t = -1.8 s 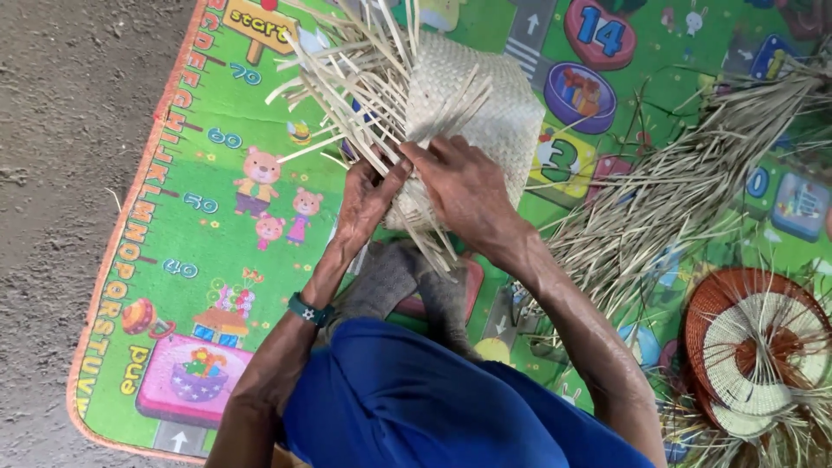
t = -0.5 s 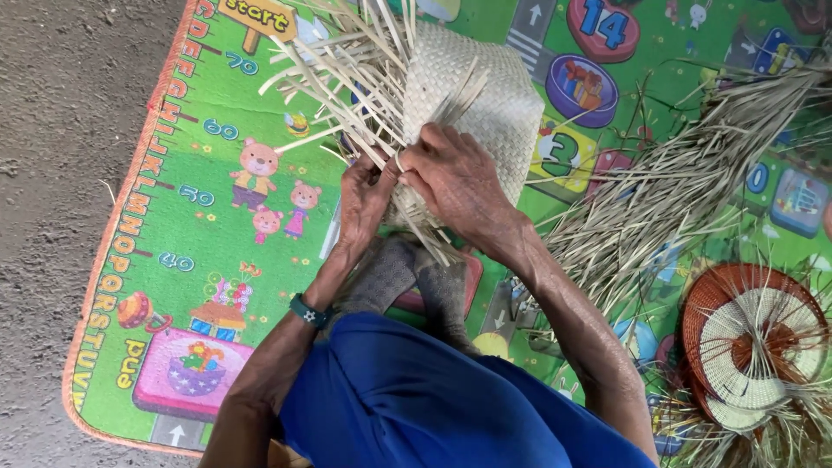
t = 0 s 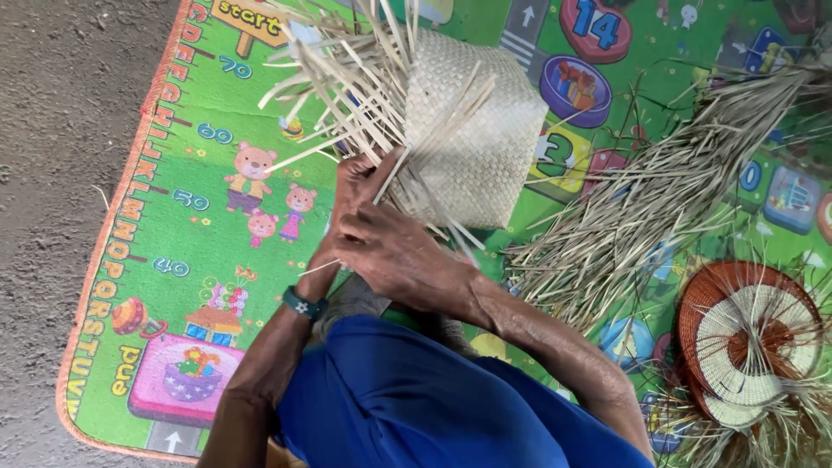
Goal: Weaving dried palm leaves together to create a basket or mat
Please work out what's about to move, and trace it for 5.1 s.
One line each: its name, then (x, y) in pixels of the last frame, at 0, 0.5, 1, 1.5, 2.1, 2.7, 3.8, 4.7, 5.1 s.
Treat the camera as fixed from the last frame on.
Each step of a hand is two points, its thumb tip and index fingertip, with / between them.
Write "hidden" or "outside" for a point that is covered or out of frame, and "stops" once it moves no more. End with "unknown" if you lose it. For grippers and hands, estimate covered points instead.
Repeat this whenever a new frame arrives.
partly woven palm leaf basket: (452, 124) (453, 128) (443, 128) (435, 123) (438, 127) (440, 118) (453, 102) stops
left hand: (385, 189)/(398, 154) (417, 157)/(410, 166) (403, 161)/(401, 167) (380, 180)/(370, 203) (376, 205)/(368, 206) (380, 186)/(385, 191) (373, 163)/(385, 165) (370, 163)/(384, 156) (363, 168)/(379, 164)
right hand: (341, 251)/(347, 253) (349, 245)/(344, 253) (316, 304)/(294, 284) (382, 227)/(375, 135) (358, 221)/(376, 221) (386, 194)/(394, 197) (381, 138)/(386, 144) (376, 138)/(353, 139) (379, 144)/(349, 142)

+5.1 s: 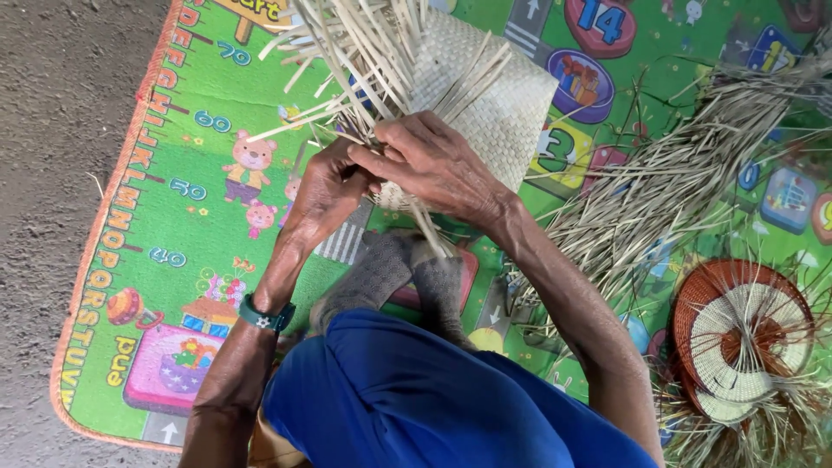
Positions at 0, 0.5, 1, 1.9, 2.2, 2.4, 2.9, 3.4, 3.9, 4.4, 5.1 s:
left hand: (365, 168)/(382, 164) (374, 164)/(389, 164) (379, 164)/(385, 165) (389, 163)/(390, 162) (386, 158)/(389, 163) (387, 161)/(387, 159) (392, 156)/(387, 163) (381, 167)/(395, 177) (382, 162)/(398, 162) (378, 150)/(387, 156) (384, 156)/(387, 159)
right hand: (384, 147)/(352, 145) (388, 141)/(355, 139) (393, 142)/(391, 141) (441, 111)/(449, 119) (509, 65)/(540, 10) (443, 131)/(422, 118) (395, 136)/(416, 152) (401, 143)/(406, 149) (395, 153)/(399, 157) (402, 155)/(390, 146) (393, 156)/(398, 152)

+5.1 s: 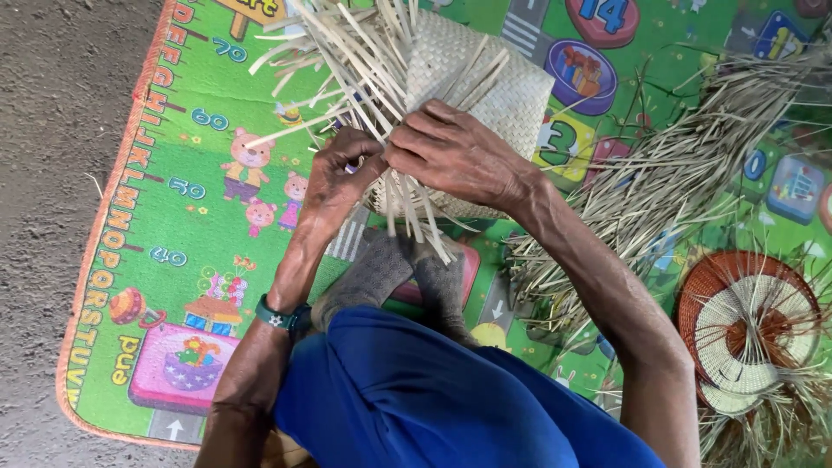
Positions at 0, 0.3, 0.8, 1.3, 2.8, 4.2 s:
left hand: (385, 154)/(389, 156) (402, 164)/(402, 164) (401, 171)/(402, 165) (387, 153)/(390, 157) (381, 150)/(382, 178) (400, 157)/(395, 155)
right hand: (395, 154)/(400, 150) (399, 138)/(404, 136) (422, 133)/(406, 132) (397, 129)/(396, 135) (410, 175)/(405, 177) (409, 140)/(399, 138)

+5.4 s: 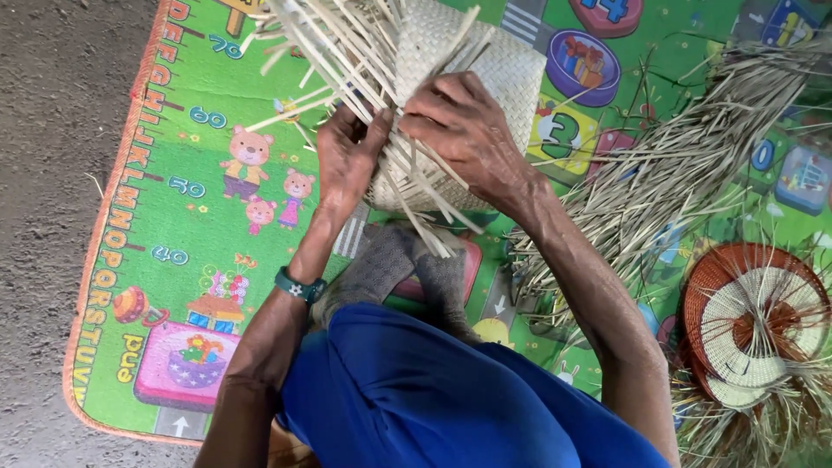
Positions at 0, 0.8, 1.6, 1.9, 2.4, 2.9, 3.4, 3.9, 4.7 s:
partly woven palm leaf basket: (446, 94) (459, 88) (482, 89) (479, 89) (445, 81) (444, 109) (443, 109) (442, 122) (475, 88)
left hand: (387, 119)/(382, 124) (410, 89)/(380, 124) (440, 48)/(441, 49) (436, 67)/(449, 54) (418, 89)/(414, 84) (424, 121)/(408, 137) (411, 129)/(395, 127) (365, 140)/(390, 141) (459, 62)/(452, 28)
right hand: (405, 137)/(410, 133) (400, 149)/(385, 135) (422, 122)/(415, 100) (425, 139)/(413, 119) (431, 169)/(392, 162) (415, 155)/(399, 117) (403, 154)/(419, 142) (336, 222)/(344, 219) (322, 253)/(303, 230)

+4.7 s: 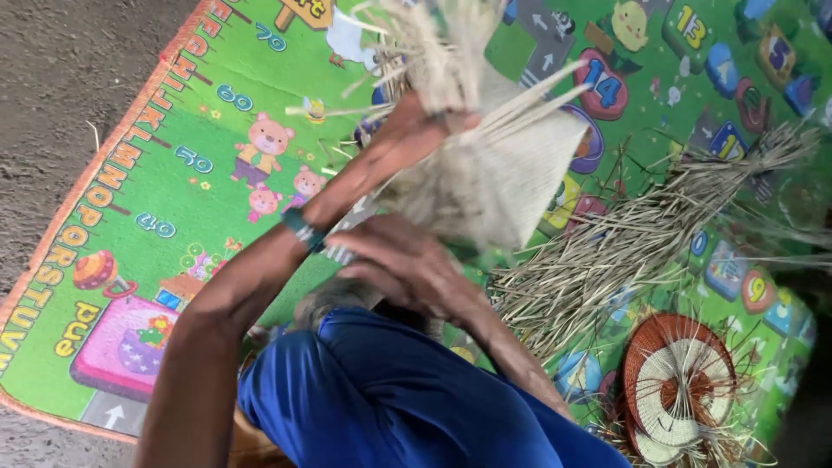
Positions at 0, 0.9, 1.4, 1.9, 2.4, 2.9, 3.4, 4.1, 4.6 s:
partly woven palm leaf basket: (484, 149) (471, 166) (473, 137) (477, 119) stops
left hand: (479, 126)/(471, 97) (437, 168)/(441, 159) (437, 147)/(431, 150) (413, 142)/(409, 145) (409, 151)/(421, 144) (424, 163)/(423, 151) (423, 175)/(433, 155) (429, 171)/(429, 169) (419, 158)/(418, 167)
right hand: (342, 268)/(329, 242) (736, 389)/(697, 412) (421, 179)/(418, 181) (428, 171)/(432, 163) (429, 164)/(430, 165) (436, 168)/(428, 176) (434, 152)/(414, 133) (475, 132)/(482, 135) (490, 114)/(476, 84)

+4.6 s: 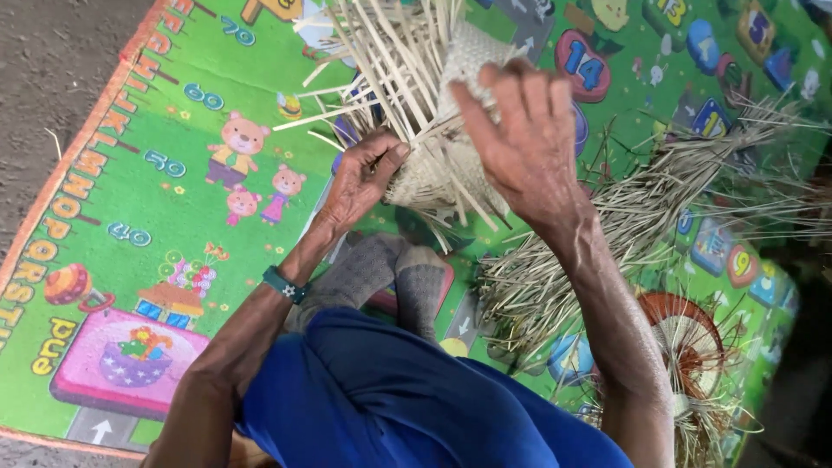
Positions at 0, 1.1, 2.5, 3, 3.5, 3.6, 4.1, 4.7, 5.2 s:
left hand: (405, 152)/(405, 161) (408, 159)/(412, 155) (404, 148)/(412, 158) (409, 154)/(414, 159) (418, 162)/(413, 169) (414, 163)/(406, 163) (418, 167)/(412, 169) (408, 163)/(404, 158) (398, 150)/(399, 168)
right hand: (476, 103)/(460, 72) (425, 149)/(418, 135) (432, 159)/(419, 164) (433, 145)/(425, 144) (418, 140)/(439, 144) (419, 150)/(417, 133) (411, 124)/(408, 128) (427, 149)/(416, 130) (424, 152)/(410, 155)

